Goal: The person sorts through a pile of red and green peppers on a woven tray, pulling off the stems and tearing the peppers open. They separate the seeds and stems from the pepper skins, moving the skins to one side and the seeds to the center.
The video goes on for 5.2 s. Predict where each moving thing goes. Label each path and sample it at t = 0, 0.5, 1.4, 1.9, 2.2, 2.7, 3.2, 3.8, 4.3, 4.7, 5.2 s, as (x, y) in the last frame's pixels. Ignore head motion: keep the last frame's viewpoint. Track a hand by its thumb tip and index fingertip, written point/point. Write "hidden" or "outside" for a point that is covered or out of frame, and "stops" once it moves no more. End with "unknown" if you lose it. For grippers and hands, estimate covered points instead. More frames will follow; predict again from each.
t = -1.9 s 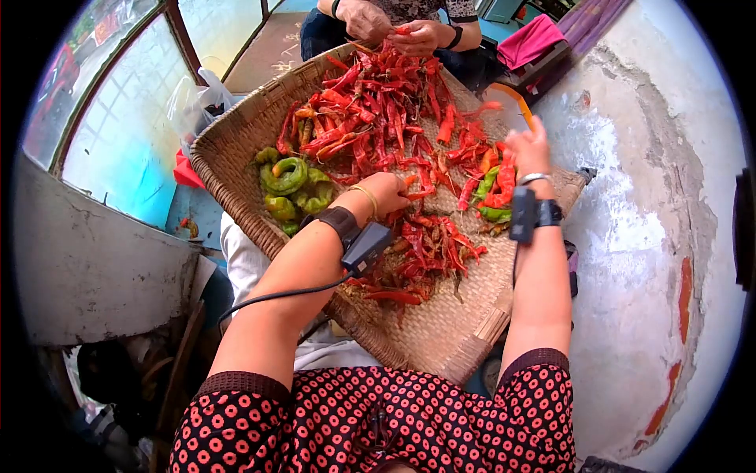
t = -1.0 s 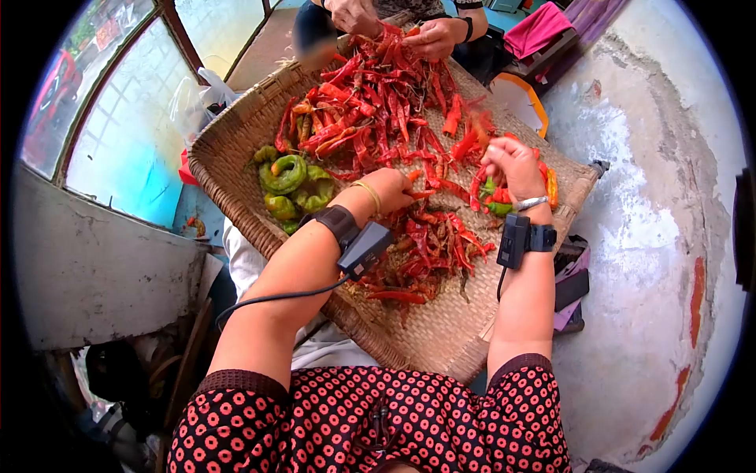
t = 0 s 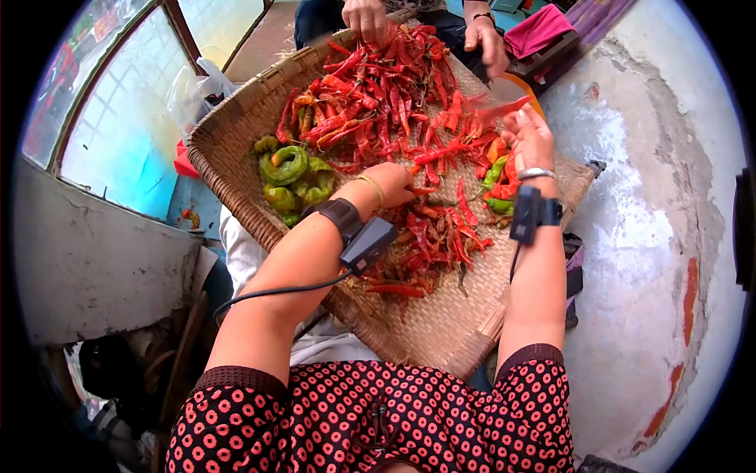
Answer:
small dried red chili: (423, 190) (423, 183) (463, 193) (511, 134) hidden hidden hidden hidden hidden hidden hidden
long orange-red chili: hidden hidden hidden hidden hidden hidden hidden (447, 183) (447, 183) (432, 164) (463, 160)
left hand: (409, 194)/(404, 188) (431, 188)/(415, 190) (410, 190)/(394, 178) (405, 188)/(396, 178) (404, 190)/(395, 180) (404, 181)/(397, 175) (410, 174)/(404, 167) (422, 181)/(422, 165) (423, 178)/(421, 160) (422, 176)/(423, 160) (420, 177)/(414, 174)
right hand: (508, 115)/(506, 110) (431, 174)/(427, 173) (457, 185)/(463, 181) (520, 123)/(515, 128) (486, 155)/(484, 149) (484, 205)/(486, 199) (471, 177)/(480, 176) (480, 174)/(482, 163) (490, 152)/(493, 162) (453, 153)/(450, 156) (481, 150)/(475, 149)

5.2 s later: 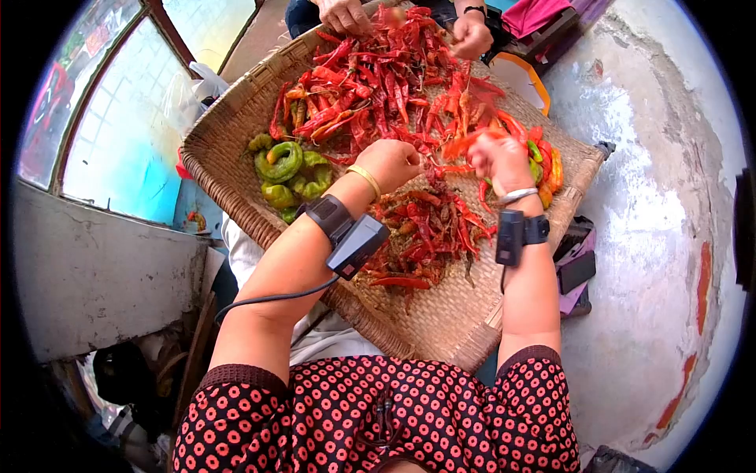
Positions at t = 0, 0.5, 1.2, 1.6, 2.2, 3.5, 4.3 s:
long orange-red chili: (463, 144) (469, 103) (469, 103) (469, 103) hidden hidden hidden
left hand: (419, 165)/(413, 162) (415, 193)/(416, 185) (427, 151)/(419, 159) (417, 147)/(409, 154) (410, 149)/(404, 152) (421, 205)/(426, 198) (423, 145)/(421, 145)
right hand: (481, 133)/(474, 132) (463, 173)/(463, 166) (450, 178)/(458, 175) (444, 195)/(451, 184) (476, 142)/(477, 126) (442, 205)/(448, 194) (459, 148)/(453, 144)

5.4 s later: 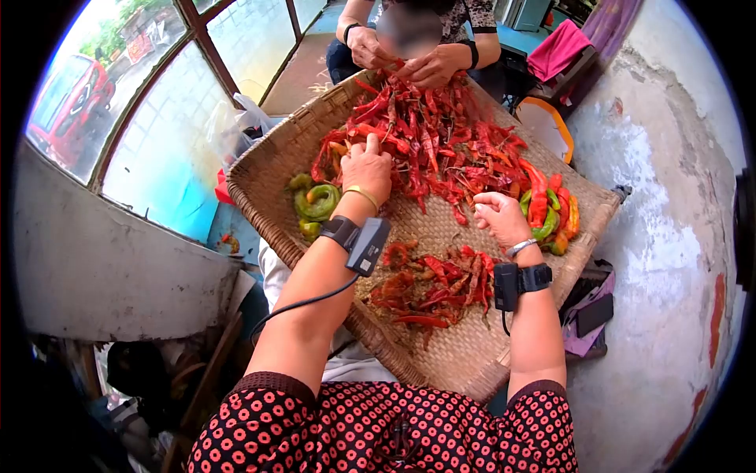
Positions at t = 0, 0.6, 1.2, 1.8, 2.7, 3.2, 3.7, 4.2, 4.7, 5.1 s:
left hand: (381, 170)/(382, 161) (421, 229)/(418, 217) (420, 222)/(421, 213) (405, 220)/(403, 214) (409, 203)/(412, 197) (439, 202)/(435, 198) (436, 207)/(431, 211) (446, 230)/(445, 226) (458, 218)/(449, 232) (435, 165)/(450, 179)
right hand: (477, 203)/(473, 196) (438, 233)/(434, 215) (469, 200)/(472, 199) (442, 209)/(449, 201) (461, 218)/(460, 213) (452, 247)/(455, 237) (477, 233)/(472, 223) (453, 224)/(450, 213) (470, 209)/(473, 188) (439, 241)/(432, 236)

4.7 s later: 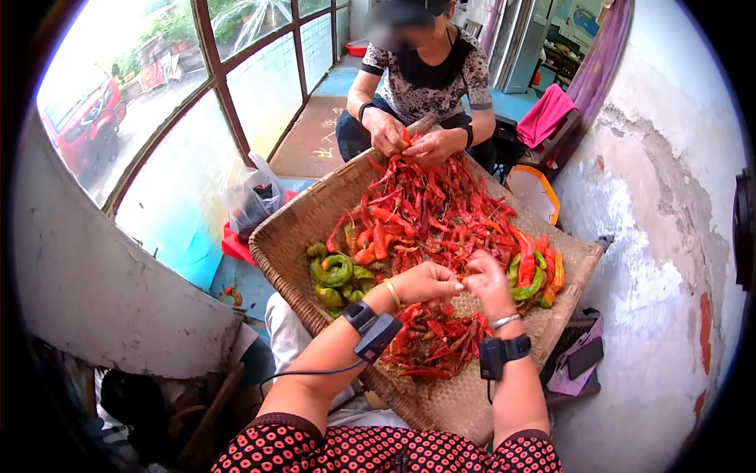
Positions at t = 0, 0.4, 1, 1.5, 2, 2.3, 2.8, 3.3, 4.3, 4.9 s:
thin dried red chili: hidden hidden hidden hidden hidden (427, 284) (448, 298) (443, 278) hidden hidden
narrow red chili: hidden hidden hidden hidden hidden hidden hidden (425, 252) (427, 269) (451, 282)
left hand: (459, 284)/(451, 296) (441, 241)/(453, 252) (433, 286)/(430, 280) (437, 265)/(427, 264) (407, 263)/(402, 247) (428, 269)/(429, 257) (450, 283)/(453, 276) (416, 275)/(420, 273) (426, 239)/(425, 240) (448, 267)/(447, 264)
right hand: (469, 276)/(471, 258) (442, 304)/(436, 299) (469, 287)/(468, 281) (467, 292)/(463, 287) (477, 276)/(476, 268) (460, 287)/(459, 273) (451, 292)/(445, 294) (482, 272)/(480, 263) (455, 296)/(449, 286) (449, 291)/(451, 274)

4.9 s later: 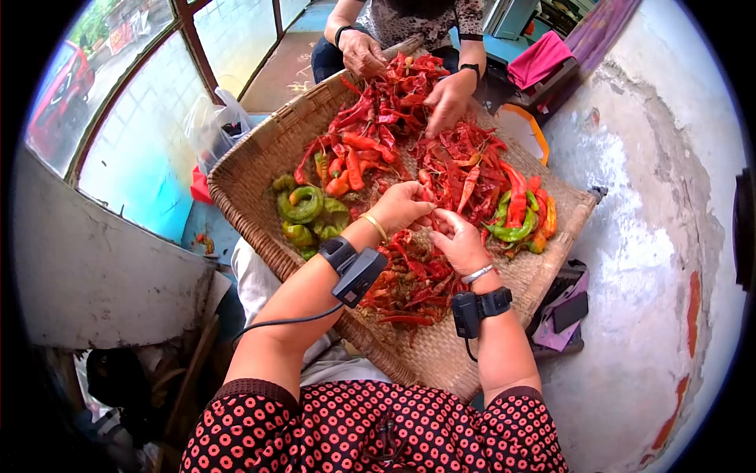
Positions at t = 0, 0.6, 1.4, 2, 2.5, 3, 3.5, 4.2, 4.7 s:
curved green pepper: (517, 233) (517, 233) (517, 233) (517, 233) (497, 229) (518, 244) (513, 253) (510, 258) hidden
narrow red chili: (435, 218) (417, 193) stops
left hand: (432, 199)/(431, 197) (417, 238)/(417, 229) (405, 266)/(403, 250) (404, 263)/(396, 255) (405, 251)/(400, 247) (404, 249)/(403, 243) (416, 246)/(412, 241) (414, 245)/(411, 238) (417, 241)/(411, 234)
right hand: (433, 228)/(435, 209) (465, 240)/(470, 231) (490, 241)/(494, 239) (483, 278)/(484, 274) (495, 234)/(499, 216) (526, 241)/(519, 235) (518, 248)/(519, 241) (509, 234)/(509, 223) (503, 251)/(508, 245)

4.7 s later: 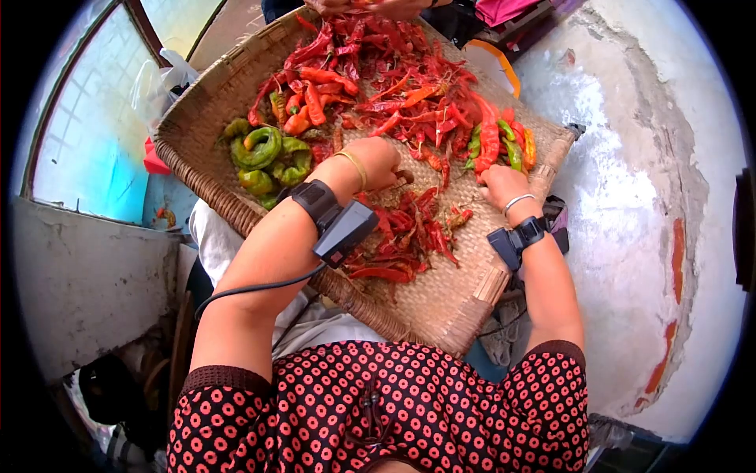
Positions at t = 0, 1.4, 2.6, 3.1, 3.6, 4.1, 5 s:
short red pepper: (482, 175) (423, 172) hidden hidden hidden hidden hidden
left hand: (390, 176)/(383, 169) (382, 187)/(380, 180) (423, 188)/(426, 184) (398, 168)/(402, 148) (388, 167)/(389, 152) (386, 169)/(385, 153) (380, 158)/(368, 154)
right hand: (483, 184)/(488, 177) (428, 172)/(430, 169) (435, 145)/(424, 131) (450, 162)/(459, 158) (455, 180)/(464, 185) (475, 111)/(481, 107) (448, 148)/(449, 146)

